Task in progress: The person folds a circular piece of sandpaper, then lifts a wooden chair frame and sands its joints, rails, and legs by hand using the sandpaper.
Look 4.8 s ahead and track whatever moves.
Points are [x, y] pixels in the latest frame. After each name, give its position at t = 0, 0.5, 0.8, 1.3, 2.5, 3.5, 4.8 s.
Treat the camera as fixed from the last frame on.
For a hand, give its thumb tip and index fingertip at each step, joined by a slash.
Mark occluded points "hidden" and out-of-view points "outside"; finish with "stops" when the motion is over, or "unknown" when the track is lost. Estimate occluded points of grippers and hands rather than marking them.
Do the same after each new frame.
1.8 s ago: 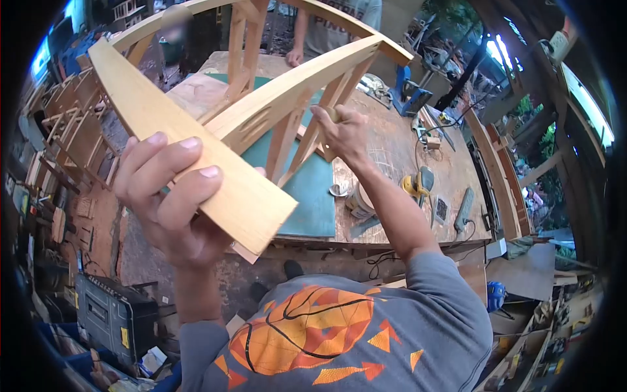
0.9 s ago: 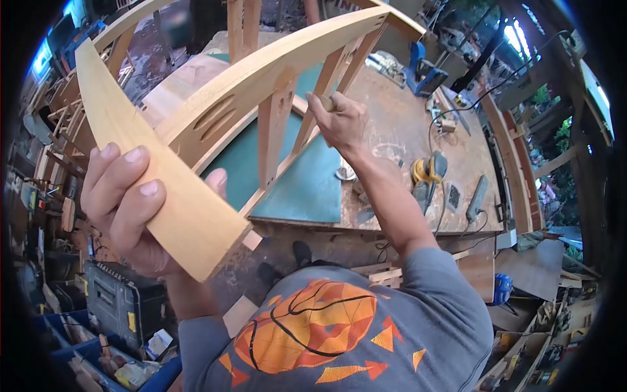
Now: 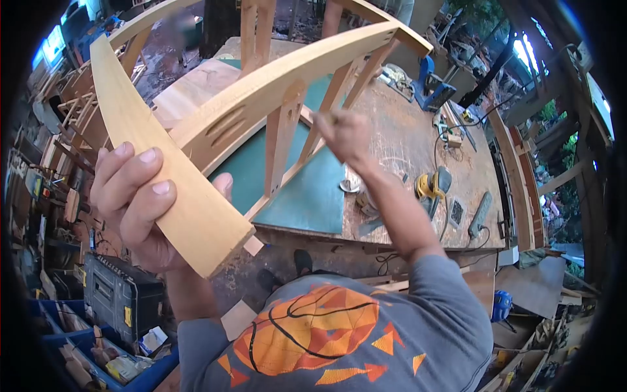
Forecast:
wooden chair frame: [245, 100] [249, 95] [244, 98] [236, 104] [231, 117] [235, 116] [247, 108]
folded yellowish sandpaper: [328, 118] [345, 88] [347, 95] [319, 140] [318, 138] [310, 157] [324, 127]
left hand: [217, 176]/[166, 184] [214, 174]/[165, 185] [215, 168]/[166, 175] [215, 170]/[169, 180] [215, 167]/[175, 178] [222, 172]/[179, 189] [225, 172]/[182, 182]
right hand: [318, 109]/[332, 120] [328, 78]/[341, 99] [326, 82]/[340, 97] [303, 143]/[315, 149] [303, 137]/[320, 143] [299, 154]/[313, 159] [309, 123]/[323, 123]

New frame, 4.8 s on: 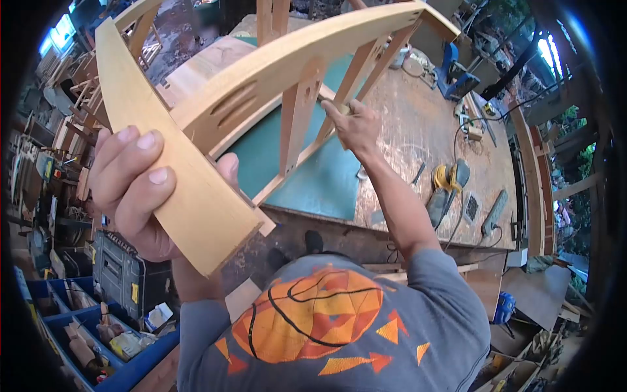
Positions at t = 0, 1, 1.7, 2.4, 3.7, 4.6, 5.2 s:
wooden chair frame: [260, 86] [261, 97] [261, 97] [261, 97] [273, 85] [245, 91] [240, 83]
folded yellowish sandpaper: [341, 109] [356, 183] [385, 151] [338, 134] [339, 135] [346, 100] [351, 82]
left hand: [223, 159]/[168, 176] [290, 252]/[276, 253] [382, 120]/[337, 100] [404, 38]/outside [364, 28]/[351, 7] [350, 29]/[319, 17] [349, 32]/[316, 14]
right hand: [325, 104]/[340, 105] [352, 177]/[351, 169] [388, 148]/[382, 139] [340, 135]/[331, 121] [342, 143]/[334, 129] [350, 121]/[339, 93] [350, 102]/[346, 75]

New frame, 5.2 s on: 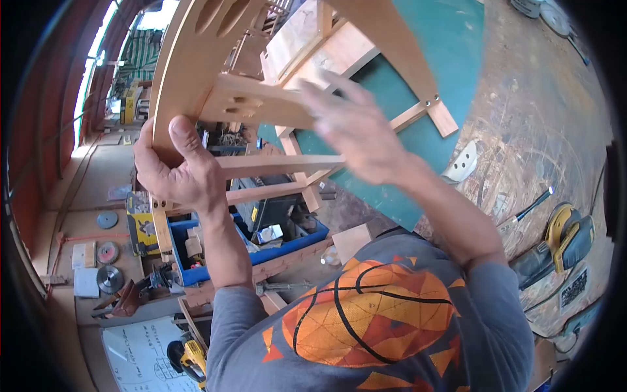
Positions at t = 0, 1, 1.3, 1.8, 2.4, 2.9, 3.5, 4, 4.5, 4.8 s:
wooden chair frame: [265, 88] [263, 90] [264, 97] [251, 105] [267, 85] [255, 99] [267, 115] [278, 98] [275, 92] [282, 93]
folded yellowish sandpaper: [318, 93] [302, 96] [333, 110] [245, 108] [290, 100] [257, 107] [378, 133] [388, 136] [376, 127] [382, 137]
left hand: [181, 117]/[161, 117] [177, 114]/[159, 118] [182, 113]/[162, 114] [190, 115]/[161, 116] [182, 111]/[156, 113] [186, 110]/[159, 112] [193, 109]/[156, 116] [195, 109]/[155, 113] [190, 108]/[153, 114] [198, 112]/[155, 119]
right hand: [318, 127]/[292, 95] [306, 119]/[284, 85] [336, 128]/[326, 90] [270, 142]/[234, 93] [303, 128]/[275, 84] [276, 127]/[237, 83] [375, 142]/[374, 116] [387, 145]/[388, 119] [375, 137]/[373, 112] [373, 146]/[373, 120]

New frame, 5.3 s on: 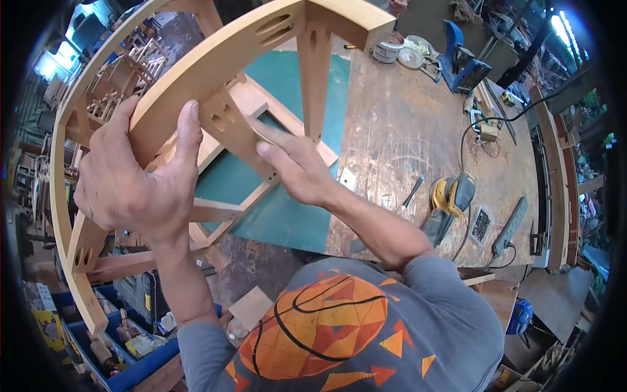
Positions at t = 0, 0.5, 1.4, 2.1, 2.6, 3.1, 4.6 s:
wooden chair frame: [220, 132] [220, 124] [205, 122] [211, 159] [211, 147] [202, 159] [208, 161]
folded yellowish sandpaper: [263, 135] [262, 132] [267, 143] [277, 158] [306, 154] [303, 157] [298, 159]
left hand: [189, 104]/[139, 98] [185, 108]/[135, 97] [190, 106]/[140, 99] [186, 108]/[140, 103] [183, 110]/[141, 102] [178, 111]/[141, 102] [178, 115]/[142, 96]
right hand: [266, 146]/[251, 118] [258, 143]/[245, 100] [266, 154]/[250, 116] [281, 178]/[270, 157] [311, 170]/[299, 152] [306, 171]/[291, 152] [308, 168]/[297, 149]

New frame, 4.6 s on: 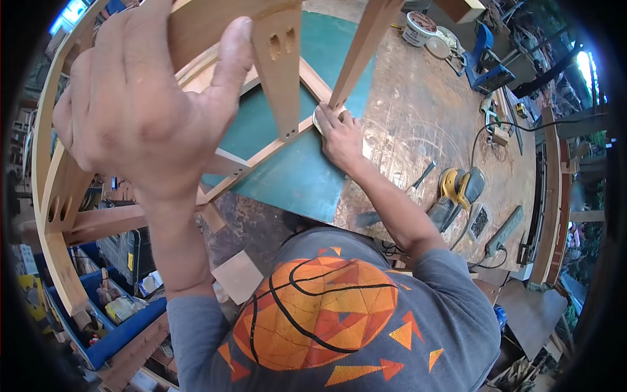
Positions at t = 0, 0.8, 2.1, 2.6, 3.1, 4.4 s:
wooden chair frame: [265, 83] [285, 84] [282, 62] [267, 42] [292, 62] [216, 104]
folded yellowish sandpaper: [319, 120] [325, 123] [304, 101] [301, 57] [310, 132] [379, 37]
left hand: [237, 19]/outside [230, 21]/outside [228, 28]/[180, 9] [237, 26]/[184, 4] [259, 25]/outside [392, 63]/[360, 22]
right hand: [328, 131]/[321, 109] [336, 135]/[325, 114] [312, 127]/[298, 94] [310, 82]/[297, 29] [318, 144]/[305, 118] unknown

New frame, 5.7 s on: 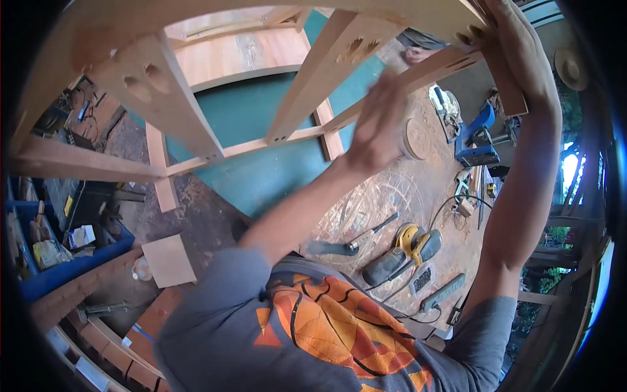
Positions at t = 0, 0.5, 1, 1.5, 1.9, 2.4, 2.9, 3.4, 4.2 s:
folded yellowish sandpaper: [400, 93] [387, 95] [363, 112] [384, 101] [397, 93] [399, 105] [385, 109] [371, 113] [331, 127]
left hand: [397, 116]/[403, 86] [389, 105]/[385, 71] [364, 127]/[353, 97] [380, 126]/[378, 91] [401, 123]/[390, 69] [389, 129]/[402, 104] [430, 98]/[447, 52] [371, 131]/[364, 93] [329, 141]/[327, 116]

